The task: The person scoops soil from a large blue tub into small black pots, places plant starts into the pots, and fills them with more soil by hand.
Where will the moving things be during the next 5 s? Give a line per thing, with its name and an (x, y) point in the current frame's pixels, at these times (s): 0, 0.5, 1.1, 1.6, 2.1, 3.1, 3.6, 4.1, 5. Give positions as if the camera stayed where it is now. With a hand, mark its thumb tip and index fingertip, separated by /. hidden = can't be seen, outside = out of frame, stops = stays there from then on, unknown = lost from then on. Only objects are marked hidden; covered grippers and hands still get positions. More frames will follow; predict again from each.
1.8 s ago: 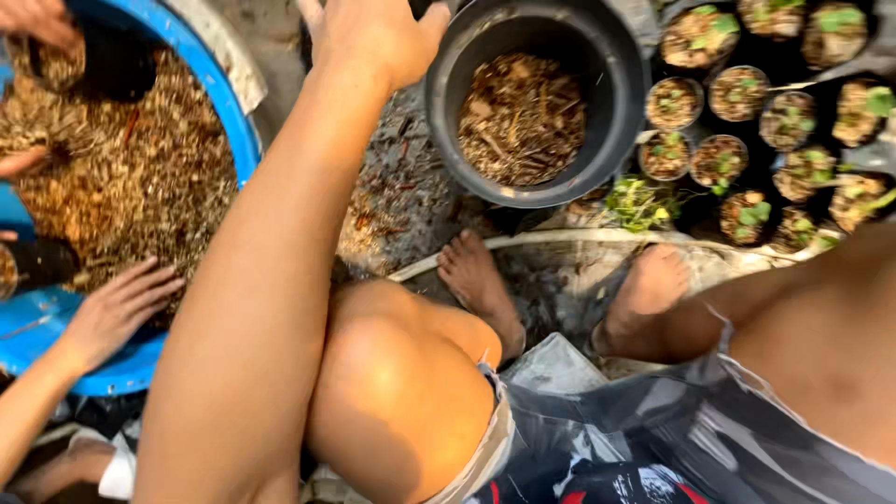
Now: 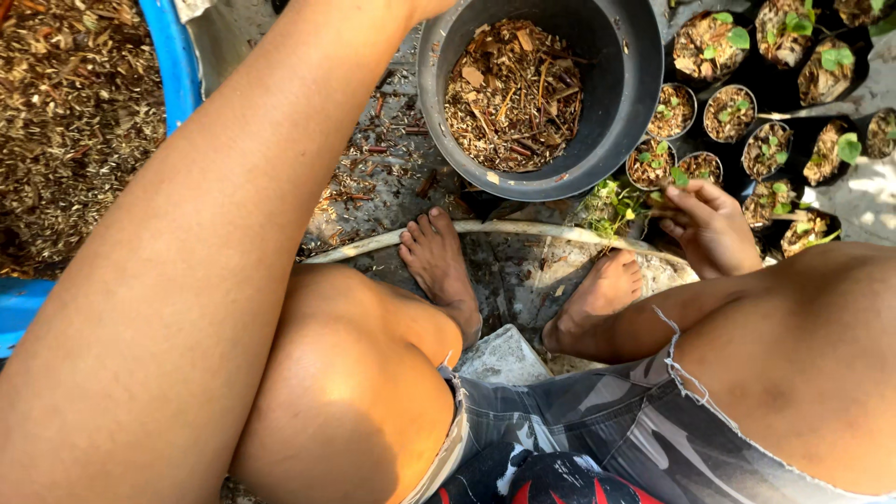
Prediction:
small green seedling: (650, 206) (745, 128) outside outside outside outside outside outside outside
right hand: (681, 191)/(684, 193) (759, 135)/(765, 125) outside outside outside outside outside outside outside

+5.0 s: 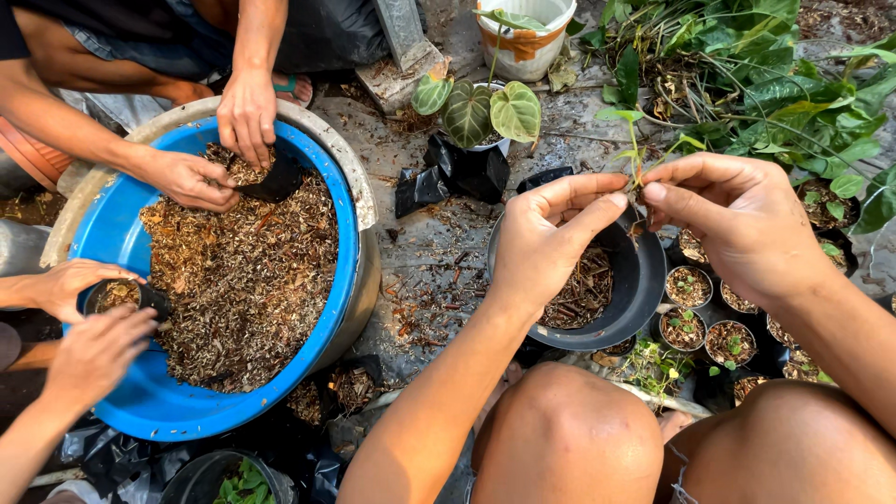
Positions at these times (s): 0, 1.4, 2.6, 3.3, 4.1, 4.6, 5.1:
small green seedling: (636, 168) (522, 222) (507, 209) (566, 256) (424, 119) (446, 66) (327, 103)
black plastic planting bag: hidden hidden (679, 340) (770, 166) (591, 123) (544, 122) (475, 147)
left hand: (616, 202)/(622, 182) (507, 209)/(505, 218) (506, 174)/(521, 189) (656, 228)/(599, 196) (513, 142)/(468, 131) (528, 105)/(489, 92) (433, 129)/(400, 123)
right hand: (657, 198)/(646, 181) (610, 321)/(603, 317) (713, 349)/(723, 349) (819, 195)/(781, 229) (663, 150)/(664, 145) (591, 151)/(598, 140) (537, 160)/(545, 151)

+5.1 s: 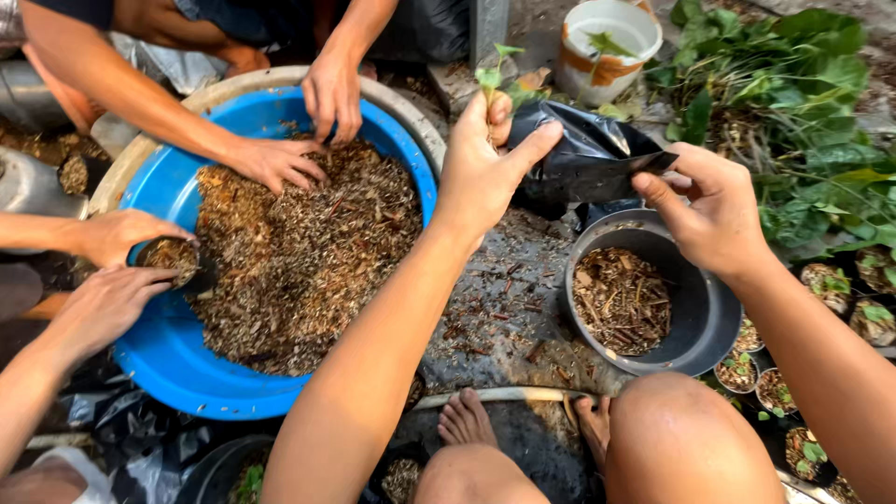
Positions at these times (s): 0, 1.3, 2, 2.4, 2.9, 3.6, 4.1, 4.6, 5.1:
small green seedling: (491, 81) (456, 166) (613, 255) (580, 280) (511, 333) stops
black plastic planting bag: (584, 157) (521, 201) (699, 214) (571, 204) (294, 316) (302, 334) (310, 344) (304, 332) (316, 323)
left hand: (562, 131)/(521, 119) (495, 214)/(476, 180) (601, 283)/(593, 252) (534, 214)/(521, 156) (259, 318)/(248, 311) (275, 331)/(271, 329) (289, 334)/(278, 331) (288, 336)/(274, 319) (304, 345)/(286, 321)
right hand: (636, 181)/(642, 174) (582, 199)/(576, 210) (748, 221)/(738, 226) (630, 214)/(604, 201) (364, 267)/(357, 241) (296, 249)/(279, 237) (288, 335)/(269, 284) (338, 366)/(300, 343) (334, 316)/(335, 309)

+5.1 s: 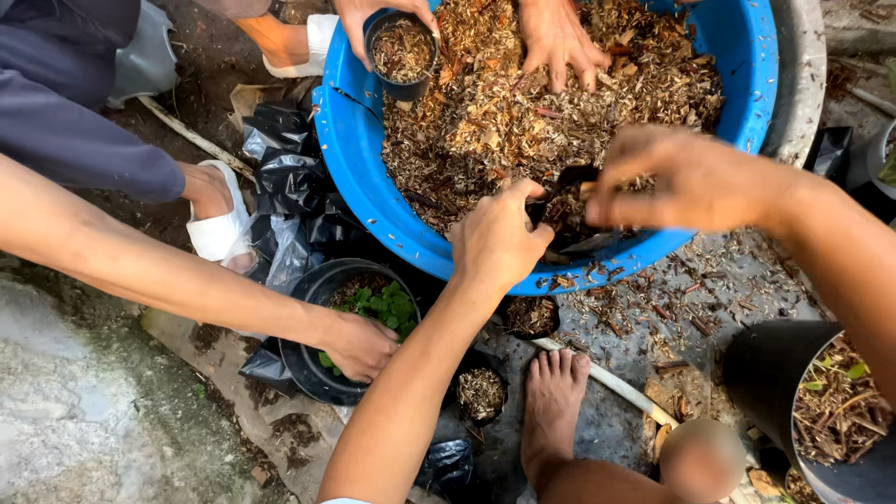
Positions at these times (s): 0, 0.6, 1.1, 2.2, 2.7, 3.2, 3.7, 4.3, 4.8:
black plastic planting bag: (571, 217) (562, 206) (566, 235) (578, 211) (568, 220) (572, 223) (557, 215) (571, 211) (545, 212)
left hand: (547, 231)/(540, 195) (542, 221)/(529, 182) (539, 201)/(534, 190) (557, 225)/(551, 189) (562, 252)/(564, 222) (549, 209)/(547, 187) (539, 211)/(539, 188) (572, 228)/(574, 206) (550, 225)/(549, 201)
right hand: (607, 224)/(602, 215) (608, 179)/(594, 157) (570, 206)/(561, 164) (612, 220)/(595, 163) (602, 210)/(582, 182) (610, 184)/(585, 163) (588, 220)/(569, 212) (717, 177)/(707, 149) outside

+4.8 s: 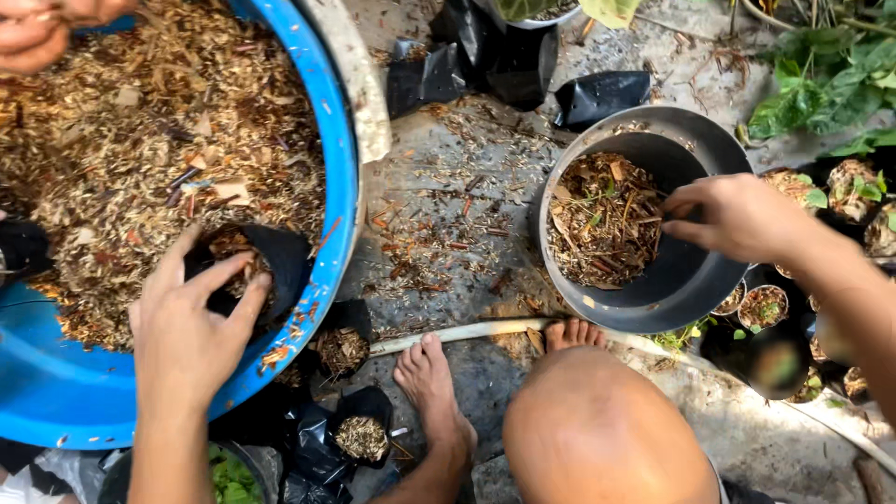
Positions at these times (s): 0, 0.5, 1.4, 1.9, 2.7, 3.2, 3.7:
small green seedling: (602, 206) (602, 206) (602, 206) (602, 206) (602, 206) (602, 206) (564, 200)
black plastic planting bag: (252, 273) (253, 256) (237, 217) (237, 219) (242, 221) (238, 238) (226, 237)
left hand: (266, 282)/(250, 257) (258, 273)/(235, 246) (212, 234)/(193, 219) (204, 225)/(192, 209) (254, 237)/(238, 213) (239, 254)/(223, 232) (218, 247)/(201, 232)
right hand: (667, 233)/(668, 210) (587, 273)/(555, 222) (569, 270)/(554, 240) (491, 161)/(480, 145) (519, 222)/(509, 201) (586, 215)/(590, 198) (584, 204)/(580, 186)

